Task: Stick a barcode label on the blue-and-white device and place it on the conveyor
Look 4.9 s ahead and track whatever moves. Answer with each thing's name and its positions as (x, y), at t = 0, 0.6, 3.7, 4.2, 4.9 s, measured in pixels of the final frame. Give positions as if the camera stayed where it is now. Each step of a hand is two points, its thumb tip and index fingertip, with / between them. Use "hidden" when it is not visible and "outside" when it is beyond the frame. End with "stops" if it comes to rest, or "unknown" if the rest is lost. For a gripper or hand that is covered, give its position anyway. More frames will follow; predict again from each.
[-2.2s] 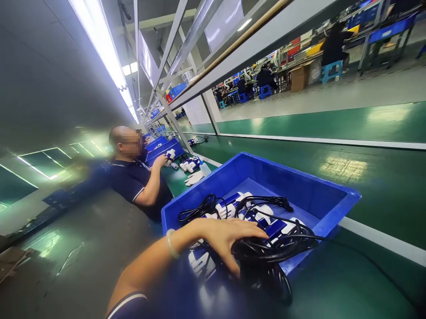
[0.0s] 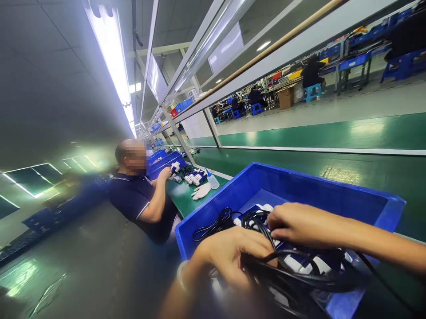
bundle of black power cords: (283, 266) (297, 249) (232, 236) stops
left hand: (267, 298)/(271, 279) (276, 256)/(277, 230) unknown
right hand: (276, 232)/(277, 238) (286, 208)/(292, 217) unknown

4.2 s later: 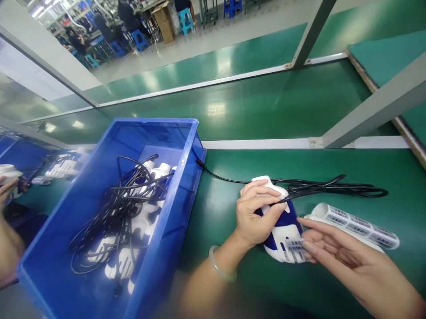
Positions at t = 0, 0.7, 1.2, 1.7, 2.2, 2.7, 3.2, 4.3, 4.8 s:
blue-and-white corded device: (281, 223) (276, 223) (277, 223) (277, 224) (272, 224) (269, 223) (269, 224) (261, 245) (248, 105)
small barcode label: (296, 245) (286, 233) (285, 233) (285, 232) (285, 231) (280, 222) (278, 221) (299, 217) (265, 111)
left hand: (289, 205)/(285, 204) (289, 205)/(285, 204) (289, 205)/(284, 204) (288, 204)/(285, 203) (285, 201)/(281, 201) (275, 194)/(273, 194) (271, 191)/(271, 193) (259, 204)/(247, 173) (246, 186)/(245, 171)
right hand: (306, 244)/(296, 225) (296, 228)/(299, 219) (295, 233)/(296, 221) (294, 233)/(294, 221) (292, 243)/(294, 218) (302, 257)/(297, 230) (301, 247)/(291, 219) (344, 122)/(327, 123) outside/(292, 11)

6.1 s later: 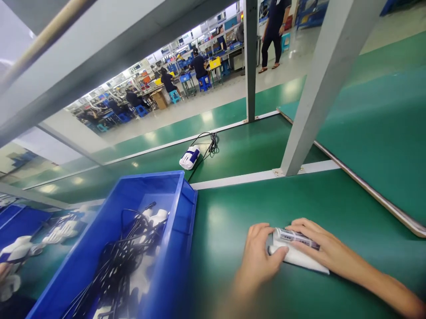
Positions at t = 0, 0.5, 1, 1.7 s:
curled sheet of barcode labels: (298, 247) (285, 251) (289, 247) (284, 251)
left hand: (285, 251)/(279, 232) (261, 237)/(262, 228) (282, 252)/(279, 245) (272, 240)/(269, 243)
right hand: (293, 243)/(284, 233) (292, 284)/(276, 260) (288, 255)/(280, 242) (286, 245)/(286, 246)

